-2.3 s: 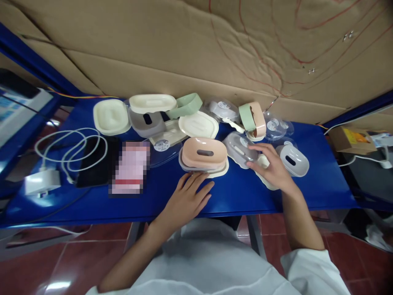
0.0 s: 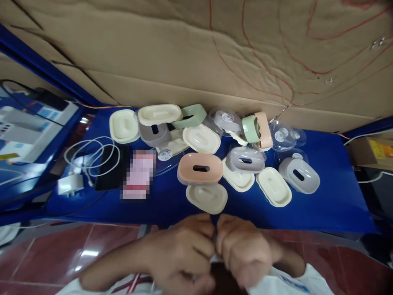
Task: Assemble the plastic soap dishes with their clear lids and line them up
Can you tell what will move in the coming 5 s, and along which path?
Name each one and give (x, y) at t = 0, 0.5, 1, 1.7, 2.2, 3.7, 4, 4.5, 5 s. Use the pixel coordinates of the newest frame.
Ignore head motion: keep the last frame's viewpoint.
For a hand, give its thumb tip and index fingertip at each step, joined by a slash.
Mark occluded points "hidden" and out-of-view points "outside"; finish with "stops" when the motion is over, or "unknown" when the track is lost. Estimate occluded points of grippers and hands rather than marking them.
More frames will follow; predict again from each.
pink slotted soap dish: (200, 168) (200, 168) (218, 218) (205, 212) (206, 233) (198, 219) (197, 213) (215, 216) (264, 212)
cream soap dish base: (207, 197) (204, 192) (208, 195) (202, 205) (198, 193) (205, 208) (204, 203) hidden hidden
clear lid with sticker: (166, 159) (166, 159) (166, 159) (166, 159) (166, 159) (202, 210) (201, 205) (221, 213) (267, 210)
left hand: (210, 281)/(202, 252) (198, 220)/(209, 215) (203, 218)/(204, 198) (193, 219)/(196, 208) (194, 221)/(189, 202) (196, 229)/(206, 212) (196, 221)/(198, 199) (189, 222)/(188, 196) (194, 209)/(198, 199)
right hand: outside/(243, 275) (197, 223)/(195, 203) (230, 233)/(228, 229) (209, 227)/(203, 216) (215, 241)/(207, 237) (205, 221)/(207, 209) (208, 217)/(203, 205) (226, 217)/(231, 214) unknown

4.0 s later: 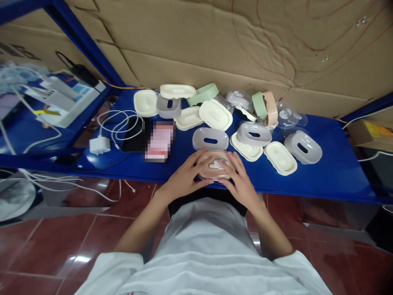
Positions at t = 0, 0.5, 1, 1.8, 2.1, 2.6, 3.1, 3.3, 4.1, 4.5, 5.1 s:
pink slotted soap dish: (215, 165) (230, 168) (272, 166) (344, 162) stops
clear lid with sticker: (217, 163) (235, 168) (276, 165) (347, 161) stops
grey slotted soap dish: (210, 140) (210, 140) (210, 140) (207, 144) (206, 144) (213, 151) (224, 155) (225, 159) (220, 159) (221, 159) (224, 157)
cream soap dish base: (246, 149) (246, 149) (246, 149) (246, 149) (239, 153) (229, 162) (225, 166) hidden hidden hidden hidden
clear lid with sticker: (255, 131) (255, 131) (255, 131) (255, 131) (255, 131) (255, 131) (255, 131) (251, 136) (224, 156) (224, 156) (227, 153)
left hand: (211, 182)/(215, 157) (207, 178)/(207, 152) (208, 173)/(212, 166) (199, 155)/(202, 150) (199, 155)/(200, 149) (207, 165)/(209, 158) (215, 168)/(222, 162) (215, 169)/(221, 164) (215, 169)/(217, 147) (216, 170)/(216, 145) (217, 168)/(219, 150)
right hand: (221, 180)/(219, 161) (238, 181)/(245, 167) unknown

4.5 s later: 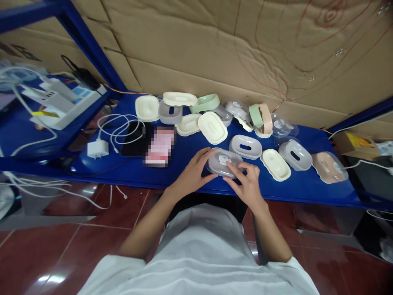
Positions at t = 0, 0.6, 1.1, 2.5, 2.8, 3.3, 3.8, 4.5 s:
grey slotted soap dish: (223, 164) (227, 162) (299, 139) (313, 138) stops
clear lid with sticker: (225, 161) (227, 159) (299, 135) (314, 136) stops
grey slotted soap dish: (245, 147) (245, 147) (245, 147) (241, 144) (226, 156) (223, 161) (224, 161) (225, 163)
cream soap dish base: (276, 165) (276, 165) (276, 165) (224, 166) (224, 169) (222, 169) hidden hidden
clear lid with sticker: (281, 125) (281, 125) (281, 125) (281, 125) (281, 125) (281, 125) (281, 121) (288, 122)
left hand: (216, 174)/(217, 150) (217, 173)/(219, 155) (215, 173)/(220, 158) (218, 179)/(222, 167) (216, 174)/(221, 158) (215, 171)/(219, 167) stops
right hand: (226, 178)/(226, 163) (232, 174)/(231, 158) (289, 152)/(306, 138) (245, 160)/(244, 149) (238, 171)/(233, 163) (232, 175)/(226, 168) (278, 122)/(283, 116) (296, 132)/(298, 122)

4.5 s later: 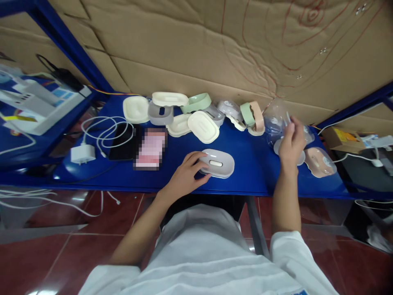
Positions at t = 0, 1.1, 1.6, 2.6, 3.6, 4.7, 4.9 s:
grey slotted soap dish: (217, 163) (216, 167) (333, 136) (317, 138) stops
clear lid with sticker: (278, 120) (218, 164) (333, 133) (318, 137) stops
grey slotted soap dish: (281, 149) (281, 149) (281, 149) (283, 148) (225, 143) (220, 143) (220, 143)
cream soap dish base: (203, 126) (203, 126) (203, 126) (203, 126) (219, 152) (222, 153) (222, 154)
left hand: (209, 173)/(209, 168) (211, 177)/(210, 157) (209, 174)/(213, 164) (205, 165)/(212, 155) (219, 161)/(224, 137) (213, 152)/(215, 142) (213, 152)/(214, 144)
right hand: (285, 129)/(287, 120) (220, 181)/(218, 162) (320, 139)/(341, 135) (273, 154)/(276, 148) (217, 156)/(210, 150) (229, 124)/(231, 111) (221, 113)/(229, 97)

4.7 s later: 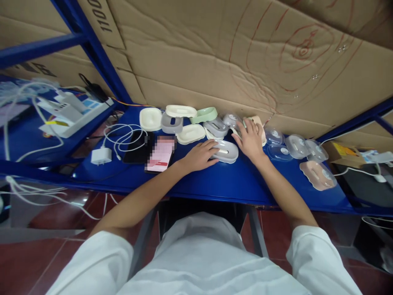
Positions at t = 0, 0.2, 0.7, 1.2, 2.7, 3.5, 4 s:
grey slotted soap dish: (225, 152) (225, 151) (222, 152) (226, 155) (292, 174) (292, 177) (292, 177)
clear lid with sticker: (232, 120) (230, 121) (221, 150) (224, 153) (293, 171) (295, 175) (295, 175)
cream soap dish base: hidden hidden (214, 137) (214, 137) (214, 137) (219, 143) (223, 152)
clear lid with sticker: (280, 152) (280, 152) (280, 152) (280, 152) (280, 152) (245, 151) (246, 151)
left hand: (217, 160)/(219, 151) (217, 160)/(219, 153) (220, 162)/(219, 138) (222, 162)/(218, 148) (219, 164)/(221, 158) (218, 158)/(222, 148) (215, 157)/(218, 155)
right hand: (233, 135)/(234, 124) (226, 125)/(233, 112) (231, 157)/(227, 150) (227, 163)/(221, 151) (271, 162)/(279, 151) (238, 155)/(236, 150) (233, 158)/(233, 148)

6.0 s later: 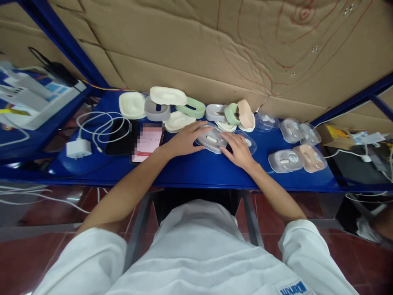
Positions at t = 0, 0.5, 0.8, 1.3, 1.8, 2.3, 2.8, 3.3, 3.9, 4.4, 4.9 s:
grey slotted soap dish: (212, 140) (211, 139) (212, 139) (250, 137) (270, 139) stops
clear lid with sticker: (213, 137) (213, 135) (213, 136) (251, 134) (271, 136) stops
clear lid with sticker: (246, 143) (246, 143) (246, 143) (246, 143) (246, 143) (229, 140) (206, 135) (207, 130) (203, 125) stops
cream soap dish base: (226, 127) (226, 127) (226, 127) (226, 127) (226, 127) (226, 127) (220, 128) (227, 133) (238, 140) (238, 140) (233, 148)
grey slotted soap dish: (216, 112) (216, 112) (216, 112) (216, 112) (216, 112) (216, 112) (216, 112) (216, 112) (230, 125) (234, 133) (233, 141)
left hand: (205, 147)/(212, 129) (208, 144)/(209, 135) (209, 148)/(210, 132) (208, 149)/(214, 129) (210, 153)/(215, 148) (211, 153)/(219, 144) (203, 149)/(203, 134) (209, 132)/(216, 123) (220, 128)/(224, 128) (225, 144)/(229, 142) (223, 148)/(226, 148)
right hand: (220, 148)/(218, 134) (219, 152)/(214, 141) (217, 153)/(218, 134) (250, 152)/(259, 134) (276, 147)/(276, 134) (234, 153)/(230, 146) (224, 131)/(223, 133) (225, 134)/(221, 134) (243, 123)/(238, 119) (238, 128)/(238, 120) (236, 157)/(232, 147)

